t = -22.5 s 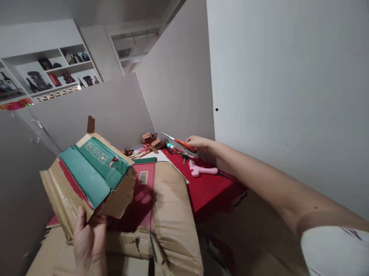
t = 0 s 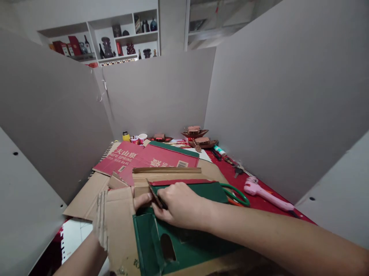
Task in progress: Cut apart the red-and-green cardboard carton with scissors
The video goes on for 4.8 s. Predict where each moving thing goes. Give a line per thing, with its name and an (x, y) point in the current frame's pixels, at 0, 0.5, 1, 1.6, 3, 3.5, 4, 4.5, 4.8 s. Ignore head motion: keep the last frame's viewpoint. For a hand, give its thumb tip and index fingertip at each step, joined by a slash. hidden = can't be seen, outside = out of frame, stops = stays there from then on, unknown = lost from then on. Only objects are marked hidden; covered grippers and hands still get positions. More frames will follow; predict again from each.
green-and-red cardboard carton: (179, 226) (175, 216) (173, 208) (187, 205) (198, 200) (201, 202) (204, 202) (201, 205) (206, 203)
right hand: (155, 203)/(164, 206) (156, 193)/(170, 201) (156, 198)/(163, 204) (207, 167)/(209, 169) (231, 185)/(232, 192) (233, 184)/(234, 191) (234, 184)/(227, 186) (228, 184)/(223, 186) (229, 181)/(229, 186)

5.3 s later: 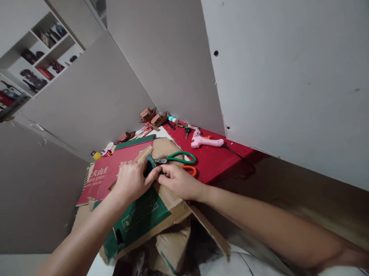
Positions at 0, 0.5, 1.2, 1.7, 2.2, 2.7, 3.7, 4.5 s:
green-and-red cardboard carton: (137, 209) (143, 204) (145, 203) (137, 204) (137, 201) (141, 197) (140, 207) (143, 206)
left hand: (155, 169)/(143, 173) (143, 170)/(144, 178) (137, 179)/(142, 189) (147, 171)/(149, 167) (131, 156)/(136, 179) (115, 154)/(124, 174) (152, 184)/(152, 189) (154, 184)/(151, 193)
right hand: (157, 176)/(162, 180) (154, 180)/(165, 183) (155, 175)/(163, 178) (148, 187)/(153, 187) (151, 187)/(154, 188) (157, 186)/(166, 188) (153, 188)/(160, 194) (158, 193)/(162, 196)

